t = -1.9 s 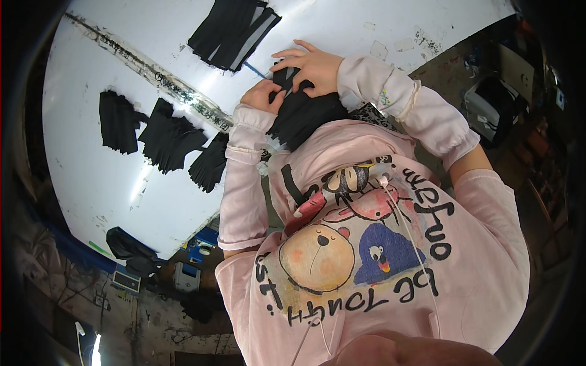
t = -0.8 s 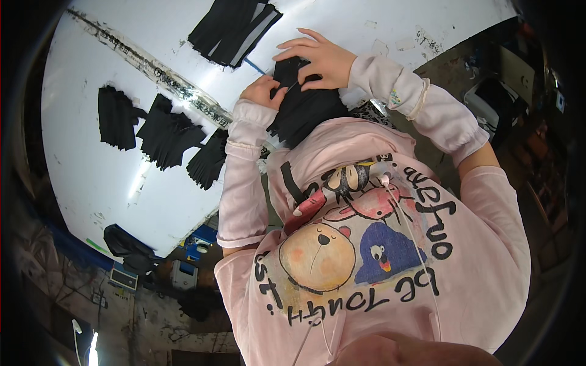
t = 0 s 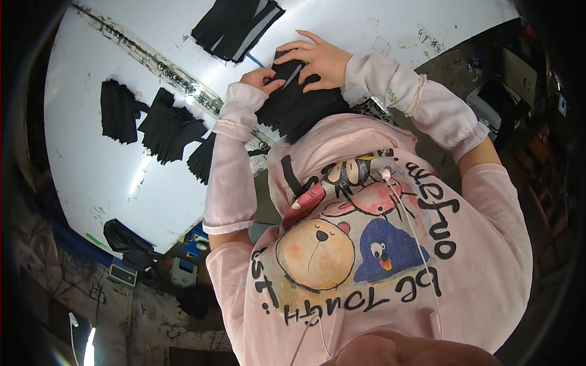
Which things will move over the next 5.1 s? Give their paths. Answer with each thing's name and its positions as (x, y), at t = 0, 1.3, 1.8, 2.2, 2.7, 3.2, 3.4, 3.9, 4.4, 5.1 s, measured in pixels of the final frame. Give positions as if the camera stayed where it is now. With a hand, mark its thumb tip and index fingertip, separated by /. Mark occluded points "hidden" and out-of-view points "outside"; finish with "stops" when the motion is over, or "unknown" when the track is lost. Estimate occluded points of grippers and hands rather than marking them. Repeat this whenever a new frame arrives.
bundle of black fabric strips: (283, 70) (272, 66) (245, 17) (230, 2) (187, 9) stops
stack of black and grey fabric strips: (235, 27) (235, 27) (235, 27) (217, 4) (182, 12) stops
left hand: (283, 83)/(273, 77) (276, 78)/(267, 66) (251, 43)/(252, 15) (234, 25)/(238, 4) (244, 34)/(243, 22) (291, 96)/(282, 85) (293, 92)/(284, 83) (289, 92)/(284, 85) (273, 87)/(275, 78) (279, 88)/(278, 83)
right hand: (310, 87)/(310, 85) (291, 71)/(290, 71) (296, 34)/(290, 22) (343, 52)/(337, 37) (326, 71)/(319, 64) (309, 86)/(300, 76) (305, 84)/(299, 75) (307, 81)/(299, 75) (312, 82)/(306, 79) (312, 86)/(310, 79)

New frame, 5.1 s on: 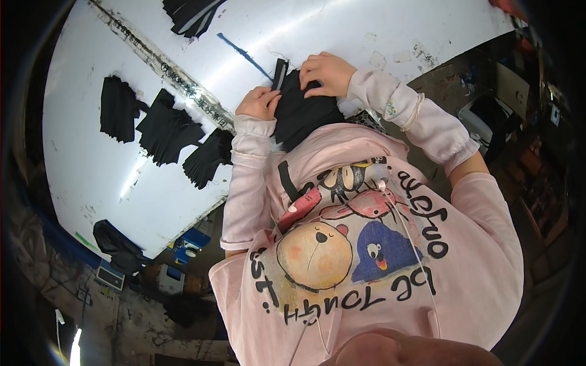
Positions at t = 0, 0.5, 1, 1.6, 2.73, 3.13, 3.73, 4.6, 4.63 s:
left hand: (277, 97)/(276, 92) (275, 93)/(271, 88) (276, 93)/(262, 87) (279, 95)/(272, 91) (282, 95)/(275, 90) (269, 86)/(267, 80) (286, 101)/(283, 95) (275, 90)/(270, 84) (276, 91)/(272, 86)
right hand: (310, 96)/(308, 89) (307, 95)/(305, 89) (305, 97)/(303, 93) (303, 97)/(300, 94) (303, 89)/(304, 87) (297, 86)/(298, 81) (300, 91)/(302, 88) (310, 98)/(305, 94) (310, 98)/(306, 94)

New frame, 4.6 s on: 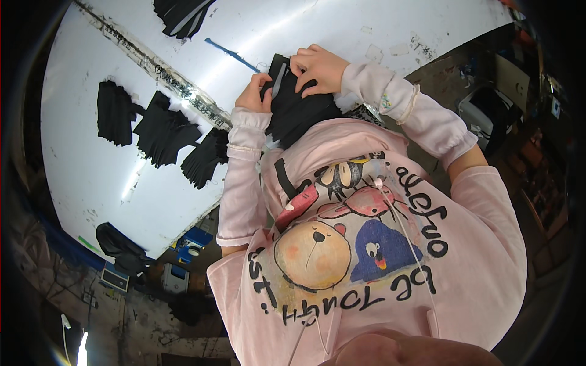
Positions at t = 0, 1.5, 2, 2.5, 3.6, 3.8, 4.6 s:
left hand: (271, 90)/(267, 84) (282, 91)/(271, 84) (288, 98)/(275, 87) (282, 92)/(267, 83) (286, 94)/(268, 84) (282, 94)/(265, 83) (287, 95)/(269, 86)
right hand: (305, 95)/(301, 92) (295, 81)/(293, 75) (301, 86)/(300, 82) (301, 93)/(299, 90) (301, 93)/(297, 88) (296, 92)/(293, 87) (304, 91)/(306, 90)

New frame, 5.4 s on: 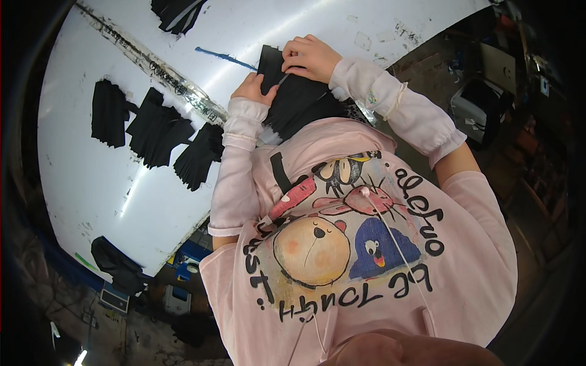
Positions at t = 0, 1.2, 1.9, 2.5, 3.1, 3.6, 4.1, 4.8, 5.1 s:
bundle of black fabric strips: (269, 69) (268, 67) (268, 67) (271, 68) (264, 69) (256, 49) (234, 34) stops
left hand: (279, 85)/(259, 77) (278, 83)/(256, 74) (278, 83)/(256, 75) (278, 86)/(259, 75) (273, 85)/(258, 78) (247, 62)/(240, 25) (267, 75)/(265, 58) (274, 89)/(272, 79) (279, 95)/(274, 81)
right hand: (291, 73)/(287, 71) (291, 78)/(289, 75) (299, 86)/(300, 84) (306, 84)/(304, 81) (283, 72)/(281, 70) (302, 47)/(294, 37) (310, 75)/(302, 73) (302, 80)/(298, 77) (300, 82)/(290, 77)

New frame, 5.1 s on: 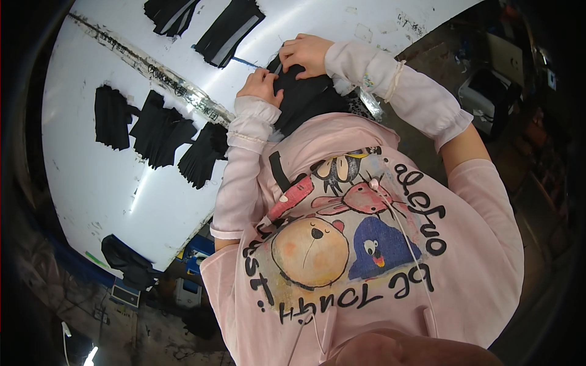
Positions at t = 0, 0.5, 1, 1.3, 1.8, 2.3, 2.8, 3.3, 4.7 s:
bundle of black fabric strips: (273, 66) (257, 51) (260, 60) stops
left hand: (280, 92)/(274, 77) (260, 78)/(257, 67) (261, 79)/(262, 73) (257, 77)/(255, 74) (261, 77)/(252, 74) (261, 77)/(254, 74) (265, 77)/(256, 75) (264, 78)/(257, 75) (263, 77)/(252, 75)
right hand: (301, 77)/(290, 72) (292, 70)/(287, 68) (294, 77)/(289, 73) (288, 70)/(287, 68) (292, 71)/(284, 70) (292, 68)/(284, 69) (283, 71)/(278, 68) (292, 75)/(289, 71) (287, 69)/(281, 68)

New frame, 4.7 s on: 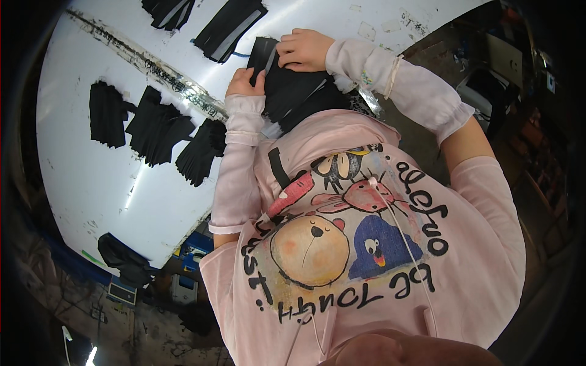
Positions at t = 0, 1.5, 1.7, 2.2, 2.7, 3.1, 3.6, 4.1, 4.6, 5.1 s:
large pile of black fabric strips: (298, 92) (301, 91) (301, 91) (303, 90) (305, 91) (302, 90) (299, 92) (301, 91) (301, 90) (288, 85)
bundle of black fabric strips: (261, 59) (265, 59) (264, 59) (267, 57) (269, 54) (265, 55) (264, 55) (265, 55) (263, 53) (238, 21)
left hand: (264, 73)/(252, 71) (271, 73)/(254, 69) (277, 75)/(257, 69) (273, 77)/(259, 66) (271, 84)/(260, 63) (269, 77)/(255, 61) (269, 68)/(252, 62) (273, 73)/(254, 61) (266, 71)/(252, 55) (231, 38)/(225, 18)
right hand: (289, 65)/(282, 64) (292, 60)/(287, 59) (286, 58)/(282, 56) (298, 66)/(289, 62) (296, 64)/(286, 59) (296, 61)/(282, 54) (288, 64)/(284, 61) (283, 58)/(280, 56) (280, 55)/(274, 52) (295, 59)/(290, 52)

